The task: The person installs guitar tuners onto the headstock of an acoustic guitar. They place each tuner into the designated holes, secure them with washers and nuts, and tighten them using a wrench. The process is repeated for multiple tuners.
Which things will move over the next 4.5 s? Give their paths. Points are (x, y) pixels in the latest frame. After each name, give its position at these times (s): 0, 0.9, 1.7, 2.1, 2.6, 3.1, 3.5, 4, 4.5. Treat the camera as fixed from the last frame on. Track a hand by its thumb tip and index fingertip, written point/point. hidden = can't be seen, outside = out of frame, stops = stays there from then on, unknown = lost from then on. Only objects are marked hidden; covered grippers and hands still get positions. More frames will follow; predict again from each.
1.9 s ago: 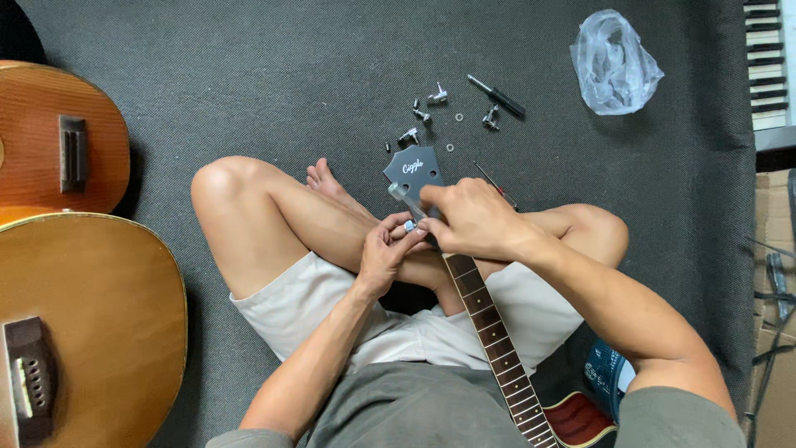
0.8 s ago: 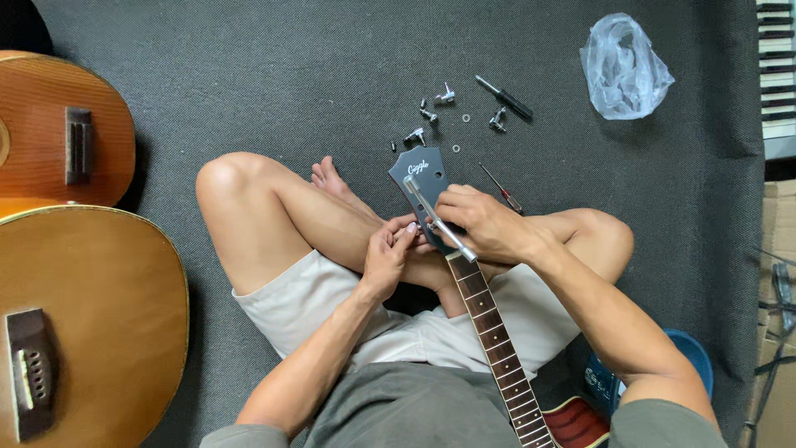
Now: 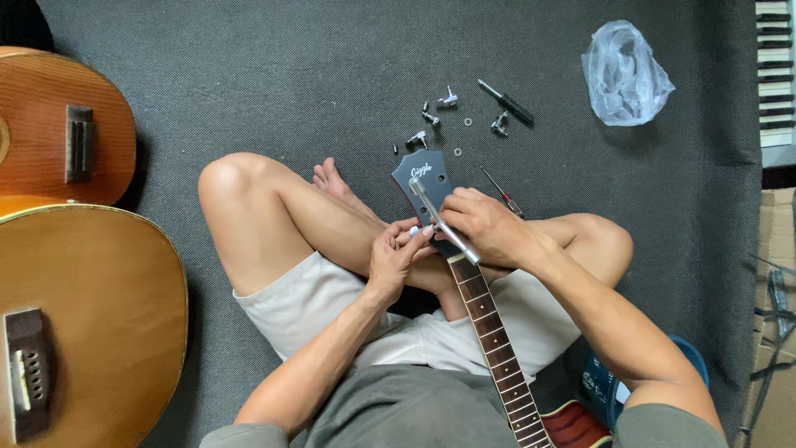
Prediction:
right hand: (439, 231)/(451, 230) (450, 242)/(438, 233) (456, 229)/(456, 227) (453, 223)/(446, 227) (443, 236)/(437, 235) (442, 225)/(442, 224) (444, 224)/(458, 219) (441, 230)/(446, 229) (451, 228)/(444, 232)

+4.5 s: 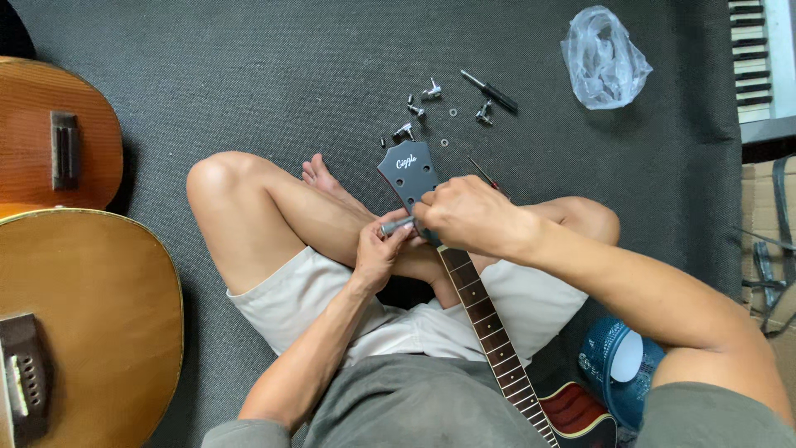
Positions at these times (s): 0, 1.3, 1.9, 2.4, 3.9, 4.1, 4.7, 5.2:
right hand: (438, 212)/(431, 217) (431, 218)/(431, 216) (423, 213)/(432, 215) (428, 214)/(428, 219) (424, 214)/(439, 213) (435, 207)/(437, 202) (427, 213)/(424, 213) (427, 211)/(434, 213)

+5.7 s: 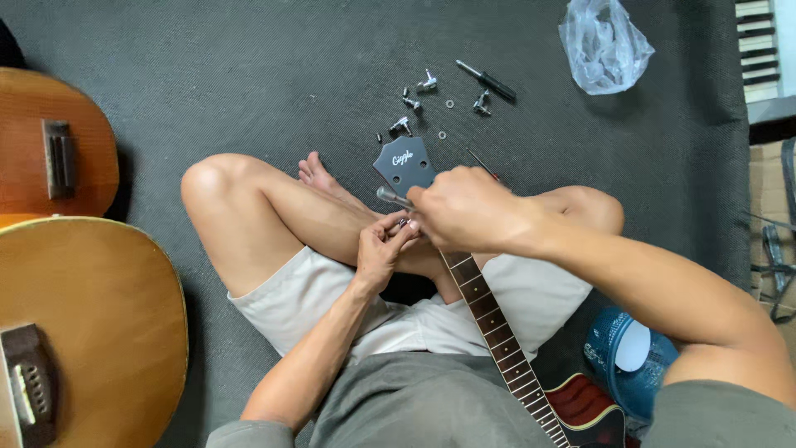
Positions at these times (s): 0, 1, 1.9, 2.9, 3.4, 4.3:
silver T-handle socket wrench: (419, 208) (421, 211) (425, 204) (423, 214) (411, 222) (439, 208)
right hand: (426, 215)/(427, 203) (415, 214)/(418, 213) (436, 200)/(435, 202) (426, 211)/(427, 216) (401, 219)/(405, 226) (460, 208)/(435, 191)

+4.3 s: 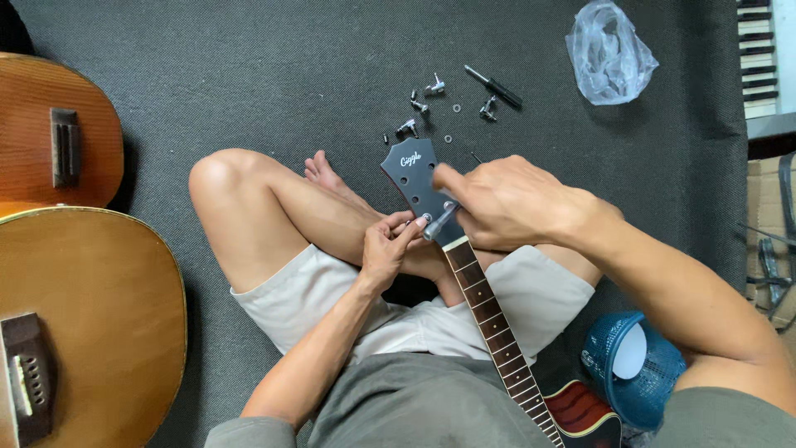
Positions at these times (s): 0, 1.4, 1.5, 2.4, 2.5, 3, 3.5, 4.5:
silver T-handle socket wrench: (449, 210) (436, 217) (438, 214) (436, 212) (436, 212) (436, 211) (431, 192) (427, 218)
right hand: (470, 211)/(446, 193) (424, 221)/(430, 233) (428, 209)/(436, 235) (429, 221)/(436, 219) (428, 220)/(436, 219) (424, 222)/(436, 214) (451, 221)/(424, 215) (428, 215)/(426, 217)

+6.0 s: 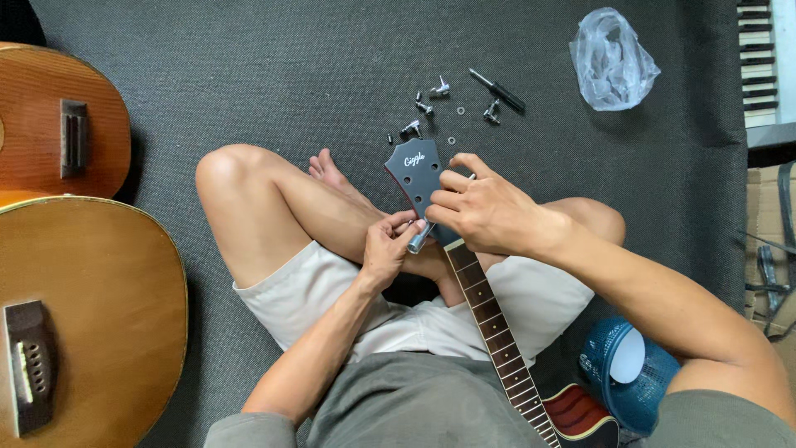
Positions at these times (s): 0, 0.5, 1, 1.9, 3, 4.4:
silver T-handle socket wrench: (442, 214) (425, 208) (446, 204) (442, 213) (432, 197) (427, 196)
right hand: (452, 206)/(441, 211) (432, 212)/(437, 216) (461, 198)/(442, 204) (442, 219)/(429, 219) (445, 206)/(442, 204) (442, 205)/(452, 205)

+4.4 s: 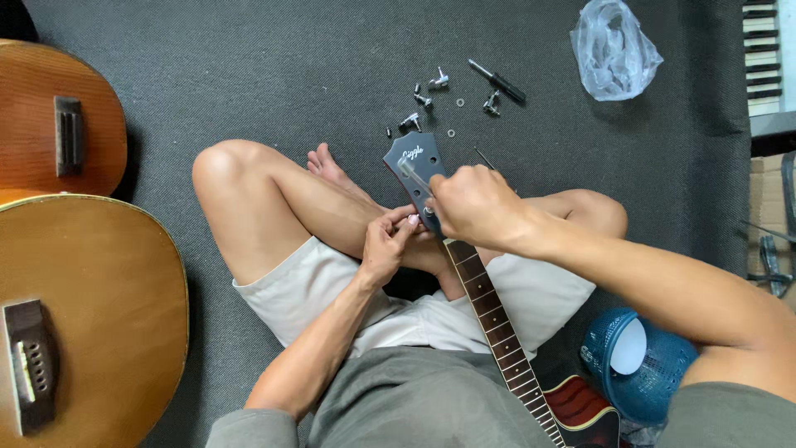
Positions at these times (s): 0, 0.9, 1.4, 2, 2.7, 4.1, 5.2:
silver T-handle socket wrench: (425, 189) (451, 196) (440, 206) (434, 208) (429, 207) (458, 195) (446, 207)
right hand: (440, 199)/(450, 198) (453, 194)/(439, 207) (454, 204)/(436, 220) (437, 210)/(429, 215) (434, 207)/(435, 214) (467, 195)/(450, 199) (447, 211)/(435, 211)

